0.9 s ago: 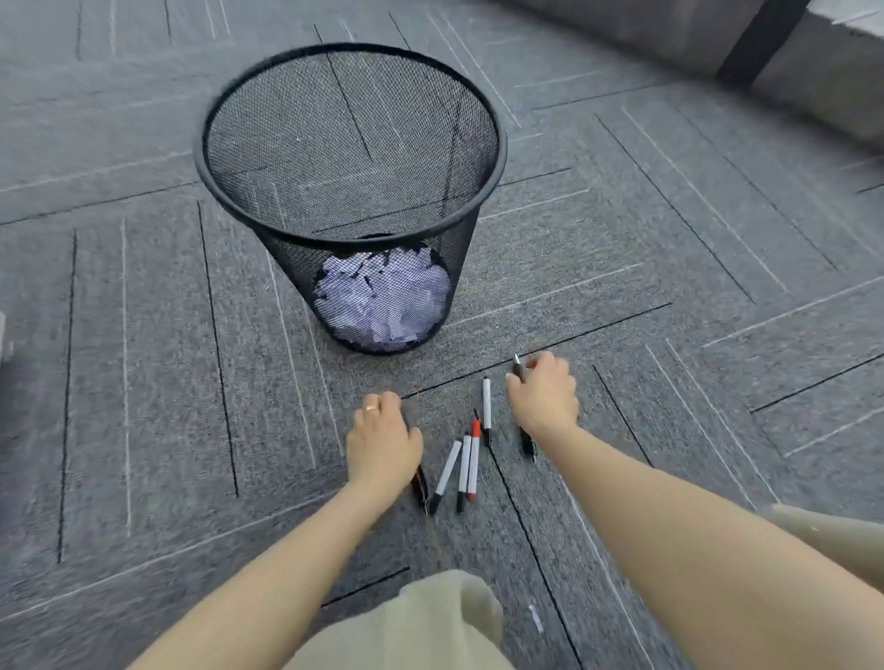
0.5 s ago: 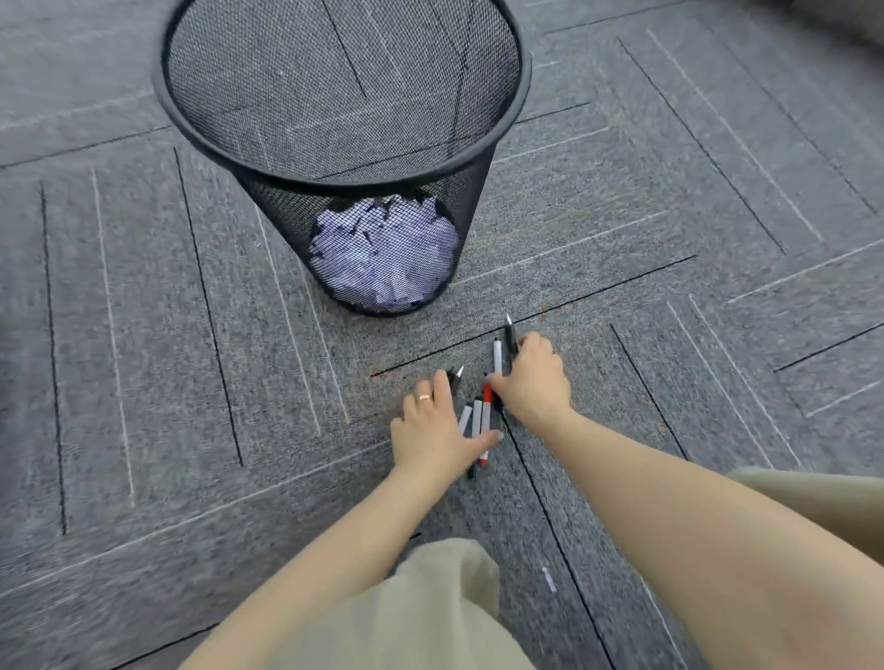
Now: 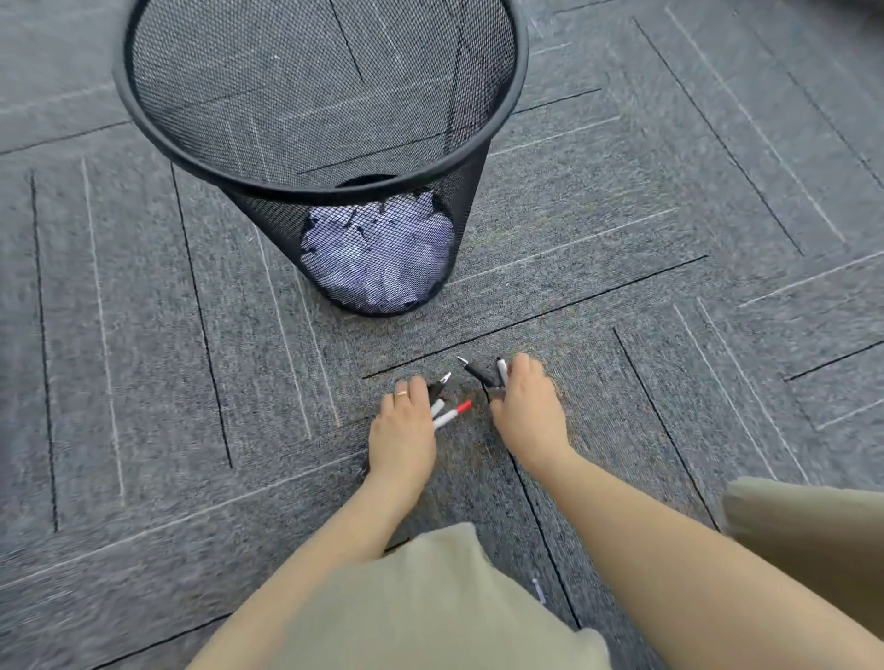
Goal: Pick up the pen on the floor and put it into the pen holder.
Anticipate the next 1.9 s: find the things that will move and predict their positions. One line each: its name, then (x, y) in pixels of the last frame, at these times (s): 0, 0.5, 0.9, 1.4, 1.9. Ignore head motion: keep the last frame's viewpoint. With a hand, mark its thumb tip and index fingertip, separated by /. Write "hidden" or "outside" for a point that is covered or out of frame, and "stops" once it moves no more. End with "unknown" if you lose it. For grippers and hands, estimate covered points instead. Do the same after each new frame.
bunch of white, red and black pens: (437, 414) (377, 401) hidden hidden hidden
bunch of black and white pens: (495, 383) (479, 349) (692, 79) hidden hidden
left hand: (423, 413)/(418, 378) (396, 407)/(388, 401) unknown
right hand: (500, 394)/(509, 375) (463, 351)/(468, 367) (429, 39)/(569, 65) unknown

